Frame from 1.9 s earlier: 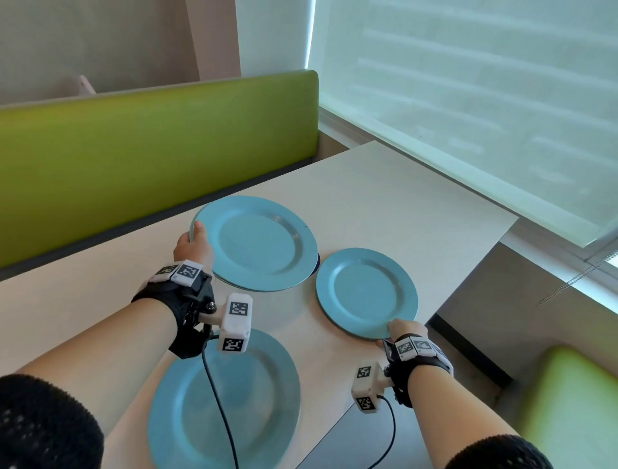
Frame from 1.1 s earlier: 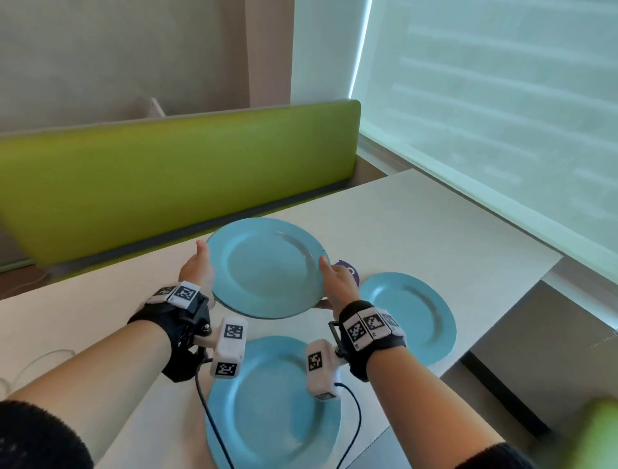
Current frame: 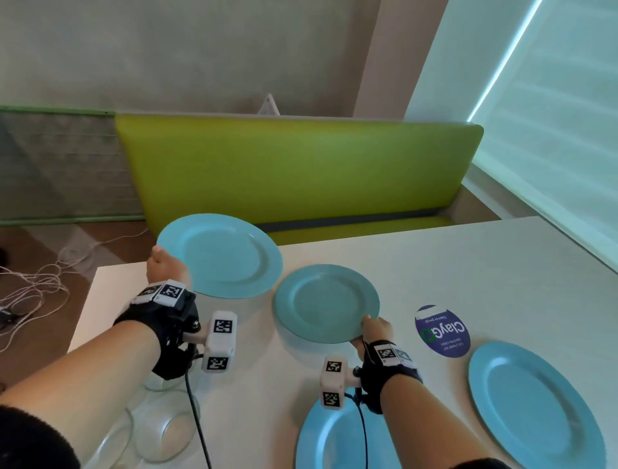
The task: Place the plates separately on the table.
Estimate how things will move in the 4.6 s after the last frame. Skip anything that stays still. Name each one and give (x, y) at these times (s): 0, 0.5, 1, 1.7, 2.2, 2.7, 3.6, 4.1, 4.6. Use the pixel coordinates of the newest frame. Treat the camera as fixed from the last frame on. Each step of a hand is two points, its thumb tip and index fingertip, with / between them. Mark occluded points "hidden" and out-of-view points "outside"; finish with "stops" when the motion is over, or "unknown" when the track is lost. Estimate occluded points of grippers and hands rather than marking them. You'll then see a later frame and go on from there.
blue plate: (326, 303) (315, 292) stops
blue plate: (219, 255) (218, 252) (219, 255) (281, 270) (395, 288) (441, 276) (436, 268) stops
left hand: (151, 248)/(158, 256) (152, 246)/(159, 255) (152, 248)/(161, 258) (212, 252)/(225, 265) (328, 269)/(322, 276) (333, 264)/(325, 268) (345, 260)/(342, 264) (337, 263)/(336, 268) (335, 275)/(340, 282)
right hand: (360, 324)/(351, 326) (333, 307)/(339, 314) (333, 301)/(340, 310) (350, 292)/(343, 298) (437, 316)/(432, 312) (460, 296)/(456, 300) (454, 288)/(447, 293) (453, 288)/(446, 293) (457, 295)/(453, 300)

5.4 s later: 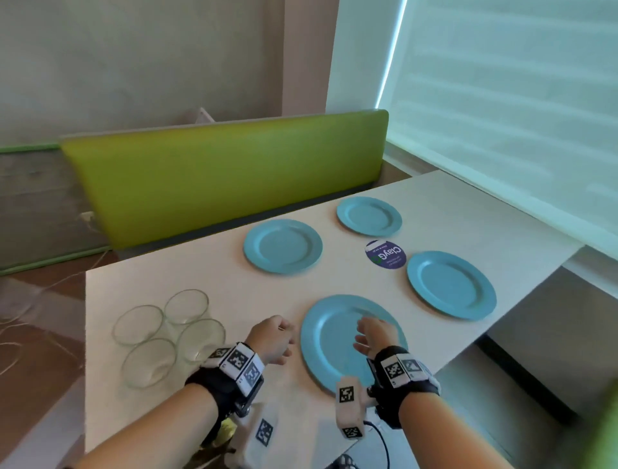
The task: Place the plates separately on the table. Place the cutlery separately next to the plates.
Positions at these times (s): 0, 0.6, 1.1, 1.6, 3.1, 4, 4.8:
bunch of gold cutlery: hidden (176, 432) (177, 429) (171, 437) (338, 341) (343, 300) (340, 296)
gold spoon: hidden hidden hidden hidden hidden (408, 317) (393, 317)
left hand: (294, 325)/(294, 332) (168, 462)/(157, 417) (183, 458)/(164, 410) (182, 444)/(172, 422) (345, 357)/(348, 353) (355, 302)/(354, 303) (349, 301)/(350, 297)
right hand: (361, 327)/(357, 325) (294, 413)/(295, 403) (298, 423)/(298, 413) (289, 426)/(282, 431) (345, 341)/(340, 342) (404, 319)/(403, 316) (397, 315)/(395, 320)

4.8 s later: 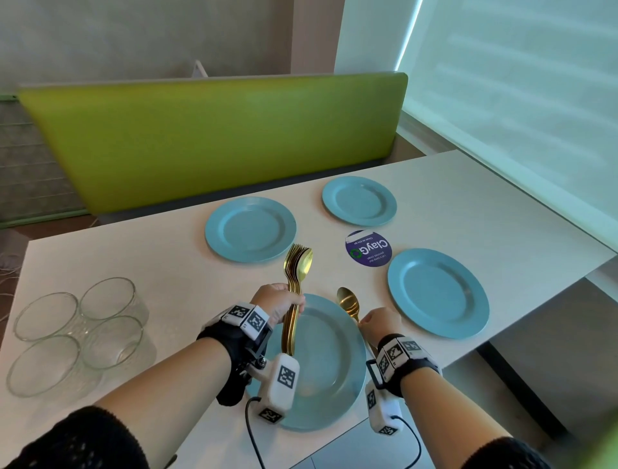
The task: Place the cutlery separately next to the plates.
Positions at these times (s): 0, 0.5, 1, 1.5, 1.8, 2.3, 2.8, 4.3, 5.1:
bunch of gold cutlery: (293, 298) (292, 294) (308, 281) (369, 277) (391, 252) (398, 242) (389, 243) (386, 247) (355, 248)
gold spoon: (359, 324) (356, 322) (365, 335) stops
gold spoon: hidden hidden hidden hidden hidden (441, 252) (461, 278) hidden (464, 275)
left hand: (303, 305)/(304, 301) (302, 303)/(302, 295) (314, 291)/(312, 282) (374, 283)/(378, 280) (397, 259)/(400, 254) (406, 247)/(408, 241) (398, 247)/(395, 242) (391, 256)/(384, 250) (357, 259)/(366, 261)
right hand: (365, 322)/(364, 326) (365, 323)/(363, 327) (374, 309)/(376, 307) (376, 272)/(372, 278) (396, 250)/(396, 249) (451, 242)/(453, 243) (478, 266)/(474, 271) (442, 241)/(437, 240) (364, 251)/(358, 253)

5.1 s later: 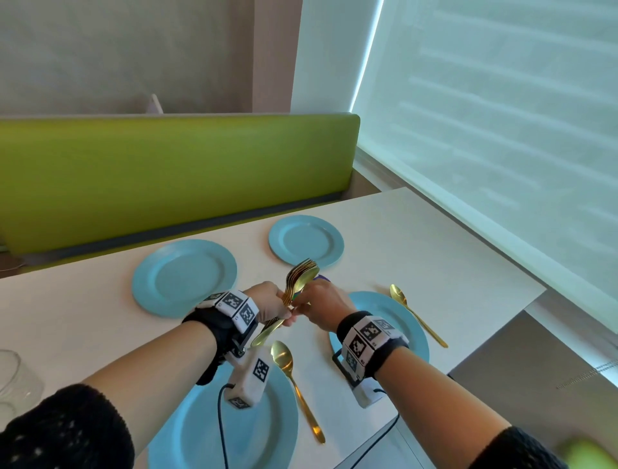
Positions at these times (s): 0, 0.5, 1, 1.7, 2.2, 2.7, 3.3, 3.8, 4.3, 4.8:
bunch of gold cutlery: (286, 302) (259, 260) (246, 253) (249, 250) (247, 254) (249, 247) (216, 281) (191, 290) (158, 276) (169, 269)
gold spoon: hidden (319, 264) (347, 222) (338, 230) stops
gold spoon: hidden hidden hidden hidden hidden hidden (206, 264) (151, 286) (224, 239) (221, 237)
left hand: (286, 315)/(295, 317) (273, 264)/(269, 265) (251, 253)/(244, 252) (252, 250)/(251, 248) (251, 253)/(247, 252) (253, 248)/(250, 247) (228, 293)/(229, 291) (208, 305)/(206, 305) (158, 273)/(163, 272) (170, 267)/(175, 265)
right hand: (295, 305)/(290, 306) (322, 258)/(319, 262) (351, 228)/(358, 231) (345, 235)/(348, 238) (339, 234)/(346, 240) (320, 214)/(322, 219) (230, 278)/(229, 279) (215, 290)/(207, 295) (251, 260)/(250, 263) (243, 252)/(246, 257)

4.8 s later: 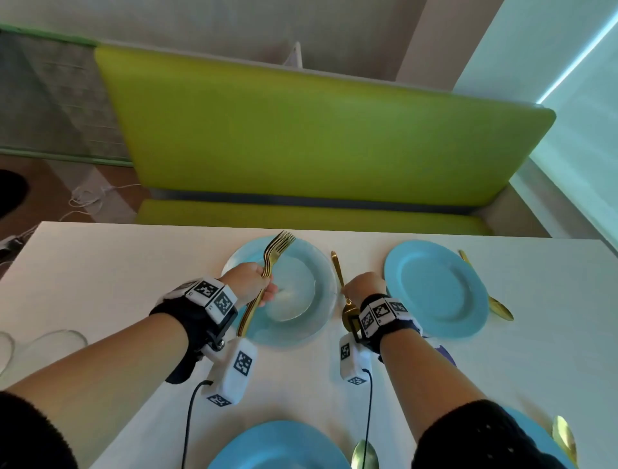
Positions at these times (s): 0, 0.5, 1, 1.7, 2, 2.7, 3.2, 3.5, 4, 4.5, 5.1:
bunch of gold cutlery: (262, 281) (266, 282) (269, 286) (301, 300) (294, 300) (269, 277) (274, 280) (270, 281) (269, 283) (264, 289) (211, 343)
gold fork: hidden hidden hidden (317, 309) (330, 318) (375, 290) (376, 285) stops
left hand: (264, 277)/(271, 280) (269, 277)/(276, 280) (274, 280)/(278, 285) (314, 308)/(314, 319) (303, 298)/(304, 309) (274, 271)/(279, 275) (279, 274)/(284, 279) (276, 274)/(280, 279) (274, 277)/(278, 281) (265, 292)/(274, 293) (229, 359)/(226, 365)
right hand: (350, 279)/(351, 282) (346, 284)/(345, 288) (340, 265)/(339, 272) (318, 304)/(312, 299) (338, 314)/(333, 312) (381, 294)/(379, 299) (384, 292)/(381, 296) (384, 288)/(381, 292) (386, 284)/(384, 289) (383, 278)/(380, 282) (245, 341)/(241, 329)

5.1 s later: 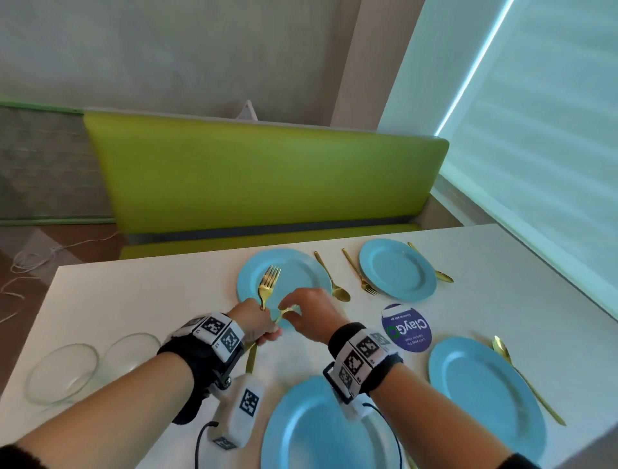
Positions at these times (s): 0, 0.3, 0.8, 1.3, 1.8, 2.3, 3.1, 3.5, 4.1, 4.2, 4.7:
bunch of gold cutlery: (259, 317) (203, 348) (139, 309) (153, 293) (175, 286) (174, 283) (190, 294) (229, 337) (300, 435) (299, 419) (327, 378)
gold fork: (277, 321) (221, 354) (214, 312) (228, 302) (224, 307) (230, 294) stops
gold fork: hidden hidden hidden hidden hidden hidden hidden (231, 331) (328, 433) (353, 430) (432, 427)
left hand: (273, 328)/(274, 329) (217, 373)/(224, 370) (138, 303)/(149, 303) (157, 285)/(167, 293) (179, 280)/(188, 284) (180, 279)/(186, 281) (189, 292)/(200, 289) (232, 337)/(240, 336) (304, 445)/(313, 422) (303, 428)/(311, 410) (331, 384)/(334, 369)
right hand: (285, 310)/(277, 305) (225, 350)/(216, 352) (227, 309)/(224, 313) (236, 300)/(236, 304) (234, 304)/(235, 308) (234, 293)/(246, 291) (228, 280)/(238, 288) (235, 330)/(240, 347) (328, 420)/(326, 439) (351, 417)/(351, 439) (425, 422)/(425, 426)

